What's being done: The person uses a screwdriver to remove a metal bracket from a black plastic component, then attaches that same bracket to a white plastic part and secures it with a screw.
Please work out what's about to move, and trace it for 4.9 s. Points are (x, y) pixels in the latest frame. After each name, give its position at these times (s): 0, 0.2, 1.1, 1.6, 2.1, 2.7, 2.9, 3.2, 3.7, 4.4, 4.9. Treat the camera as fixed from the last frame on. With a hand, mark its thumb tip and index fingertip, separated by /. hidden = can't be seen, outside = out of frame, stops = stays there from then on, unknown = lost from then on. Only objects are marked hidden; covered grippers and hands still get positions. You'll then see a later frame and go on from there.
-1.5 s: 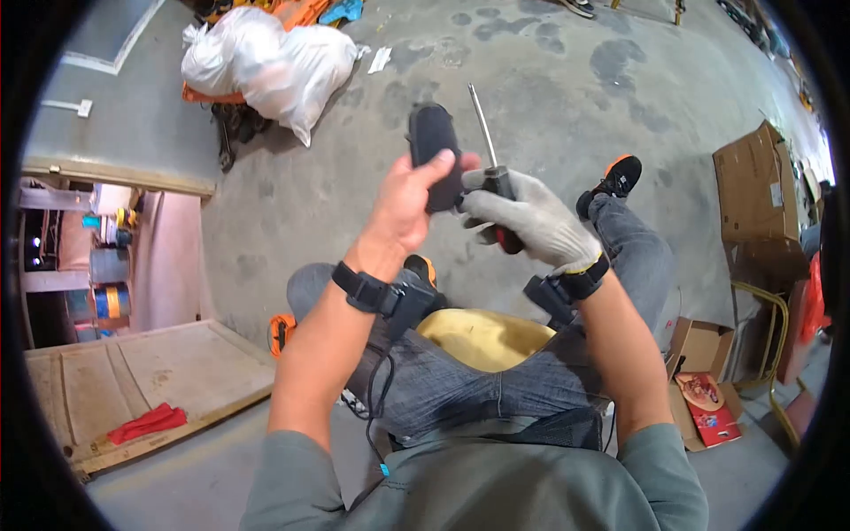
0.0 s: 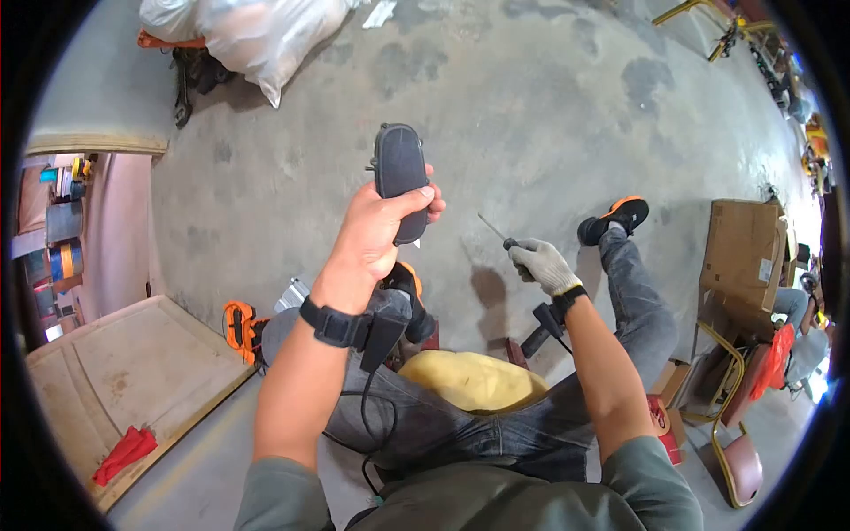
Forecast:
screwdriver with black and red handle: (511, 246) (536, 268) (555, 364) (554, 360) (551, 359) (552, 352) (552, 349) (555, 350) (572, 340) (599, 330) (586, 324)
black oval plastic component with long cable: (401, 182) (416, 197) (473, 263) (477, 258) (473, 254) (476, 244) (479, 238) (480, 238) (477, 241) (489, 241) (503, 239)
left hand: (429, 189)/(426, 170) (443, 209)/(441, 190) (498, 280)/(494, 276) (499, 281)/(496, 274) (500, 276)/(495, 272) (500, 270)/(496, 263) (500, 269)/(493, 258) (500, 268)/(493, 259) (497, 265)/(495, 264) (496, 270)/(500, 248) (498, 275)/(503, 252)
right hand: (514, 251)/(511, 255) (547, 283)/(535, 273) (569, 388)/(555, 359) (569, 381)/(553, 356) (567, 379)/(551, 356) (562, 375)/(553, 352) (558, 373)/(557, 345) (564, 376)/(578, 345) (600, 368)/(623, 335) (628, 361)/(635, 345) (619, 355)/(627, 340)

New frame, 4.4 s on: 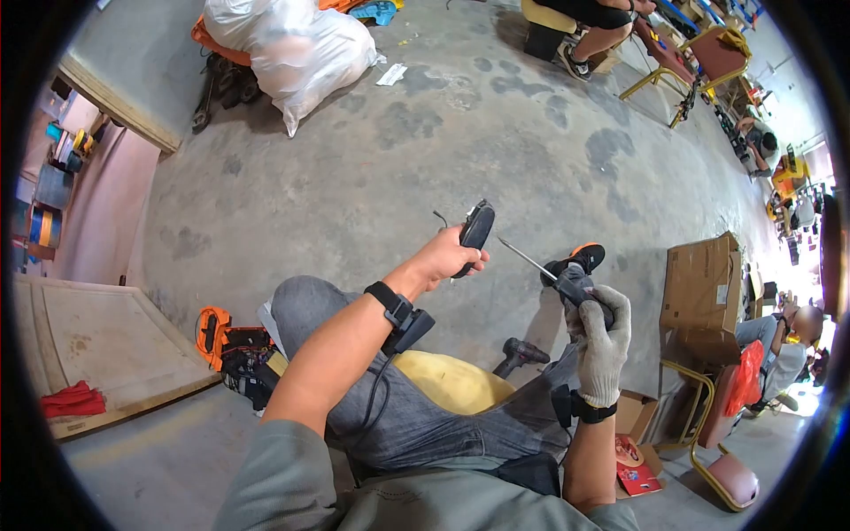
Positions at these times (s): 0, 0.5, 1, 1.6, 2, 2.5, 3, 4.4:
screwdriver with black and red handle: (562, 283) (551, 274) (550, 273) (545, 275) (554, 263) (547, 233) (539, 227) (546, 239)
black oval plastic component with long cable: (474, 235) (484, 236) (484, 236) (481, 234) (488, 225) (477, 201) (467, 209) (468, 218)
left hand: (479, 255)/(481, 244) (479, 263)/(483, 249) (480, 263)/(486, 248) (480, 257)/(472, 232) (482, 250)/(474, 220) (477, 230)/(465, 198) (466, 231)/(459, 197) (468, 246)/(467, 205)
right hand: (589, 304)/(592, 294) (580, 295)/(585, 285) (577, 294)/(582, 283) (577, 292)/(585, 275) (585, 281)/(600, 261) (577, 247)/(587, 230) (572, 236)/(580, 216) (571, 252)/(577, 233)

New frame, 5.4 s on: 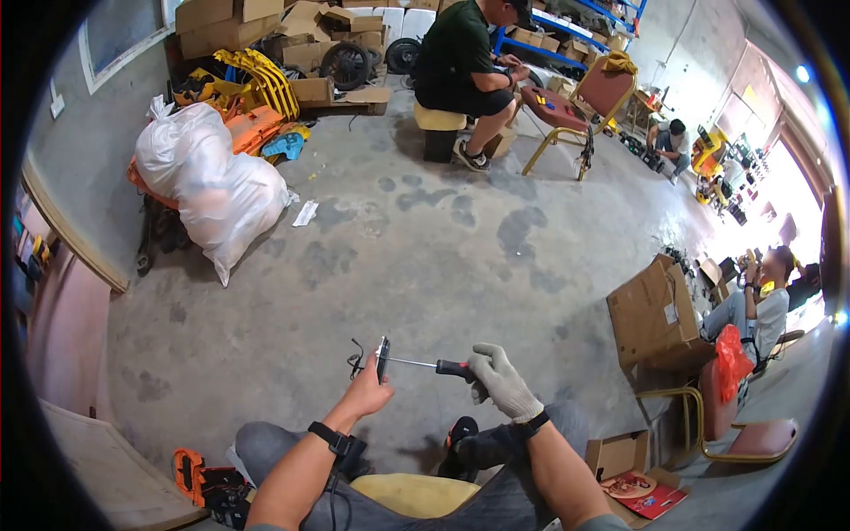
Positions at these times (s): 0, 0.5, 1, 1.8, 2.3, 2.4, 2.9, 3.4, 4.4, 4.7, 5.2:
screwdriver with black and red handle: (444, 366) (441, 365) (441, 366) (441, 364) (480, 346) (482, 350) (462, 362) (467, 356) (478, 346) (481, 345) (484, 342)
black oval plastic component with long cable: (382, 360) (381, 357) (381, 359) (384, 355) (410, 379) (415, 386) (421, 387) (428, 371) (421, 359) (423, 360) (431, 370)
left hand: (389, 386)/(375, 351) (387, 386)/(375, 351) (384, 383)/(375, 353) (386, 380)/(375, 347) (402, 396)/(411, 373) (406, 400)/(415, 377) (414, 390)/(416, 366) (394, 355)/(409, 357) (396, 359)/(395, 352) (400, 364)/(399, 351) (412, 384)/(414, 358)
right hand: (470, 372)/(478, 352) (467, 368)/(474, 346) (471, 365)/(477, 348) (471, 363)/(470, 350) (471, 372)/(471, 367) (465, 376)/(468, 372) (451, 389)/(447, 381) (454, 383)/(450, 374) (463, 371)/(454, 355) stops

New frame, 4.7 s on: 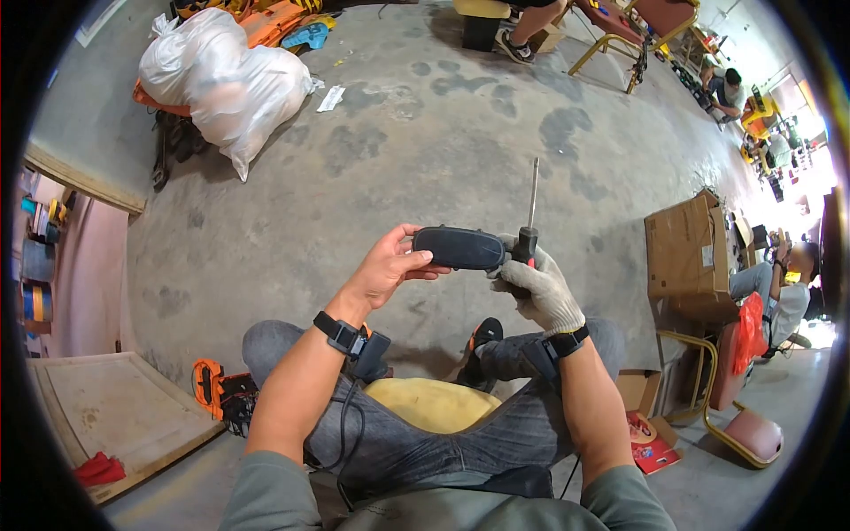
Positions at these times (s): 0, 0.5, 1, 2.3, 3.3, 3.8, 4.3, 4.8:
screwdriver with black and red handle: (527, 236) (531, 234) (530, 234) (538, 237) (506, 250) (500, 264) (477, 294) (463, 310)
black oval plastic component with long cable: (458, 248) (467, 260) (465, 269) (179, 318) (240, 470) (267, 471) (277, 467) hidden
left hand: (431, 251)/(430, 236) (443, 276)/(448, 246) (445, 278)/(452, 262) (171, 339)/(177, 323) (242, 476)/(244, 473) (264, 477)/(267, 472) (276, 473)/(279, 471) (311, 474)/(311, 469)
right hand: (506, 266)/(497, 245) (509, 260)/(502, 244) (509, 258)/(501, 244) (525, 248)/(516, 246) (506, 251)/(494, 256) (499, 264)/(496, 272) (475, 295)/(479, 302) (461, 311)/(465, 319)

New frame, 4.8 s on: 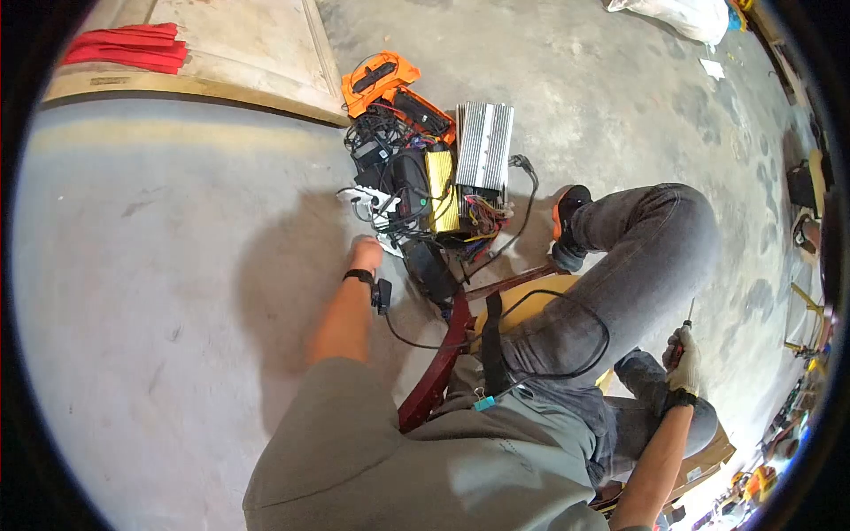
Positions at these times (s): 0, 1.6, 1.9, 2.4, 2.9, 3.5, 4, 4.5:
screwdriver with black and red handle: (687, 327) (734, 361) (743, 383) (739, 402) (739, 384) (731, 365) (730, 372) (726, 370)
black oval component with white bracket: hidden hidden (721, 231) (758, 354) (747, 357) (755, 333) (757, 317) (743, 331)
left hand: (379, 249)/(380, 243) (369, 180)/(355, 171) (722, 218)/(720, 234) (770, 339)/(776, 325) (772, 326)/(764, 331) (765, 331)/(758, 332) (762, 321)/(761, 316) (744, 340)/(744, 334)
right hand: (686, 326)/(679, 331) (728, 369)/(720, 360) (737, 390)/(734, 376) (743, 397)/(748, 373) (736, 381)/(738, 357) (729, 360)/(723, 348) (731, 363)/(724, 355) (727, 361)/(720, 348)

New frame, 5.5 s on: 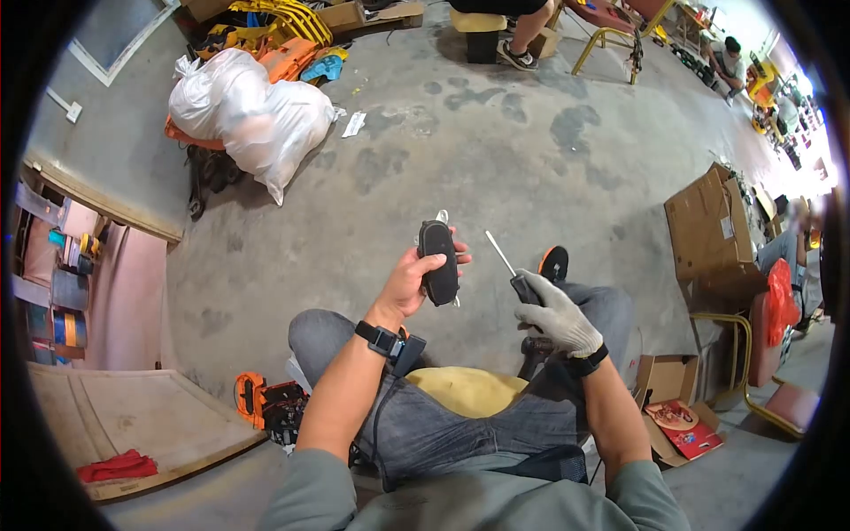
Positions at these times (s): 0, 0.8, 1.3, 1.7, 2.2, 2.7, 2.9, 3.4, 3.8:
screwdriver with black and red handle: (519, 283) (518, 261) (518, 260) (515, 268) (518, 266) (517, 270) (514, 277) stops
black oval component with white bracket: (438, 262) (440, 255) (440, 253) (441, 250) (443, 252) (444, 263) (444, 265) (437, 288) (440, 283)
left hand: (443, 257)/(452, 230) (454, 260)/(451, 232) (454, 264)/(452, 229) (451, 267)/(451, 228) (454, 269)/(453, 231) (440, 253)/(446, 242) (442, 253)/(447, 245) (434, 265)/(446, 268) (436, 258)/(450, 257)
right hand: (522, 308)/(520, 285) (546, 273)/(538, 261) (545, 272)/(538, 261) (555, 262)/(542, 279) (548, 272)/(537, 266) (549, 274)/(538, 271) (547, 275)/(531, 284) (546, 276)/(535, 292) (546, 269)/(532, 278)

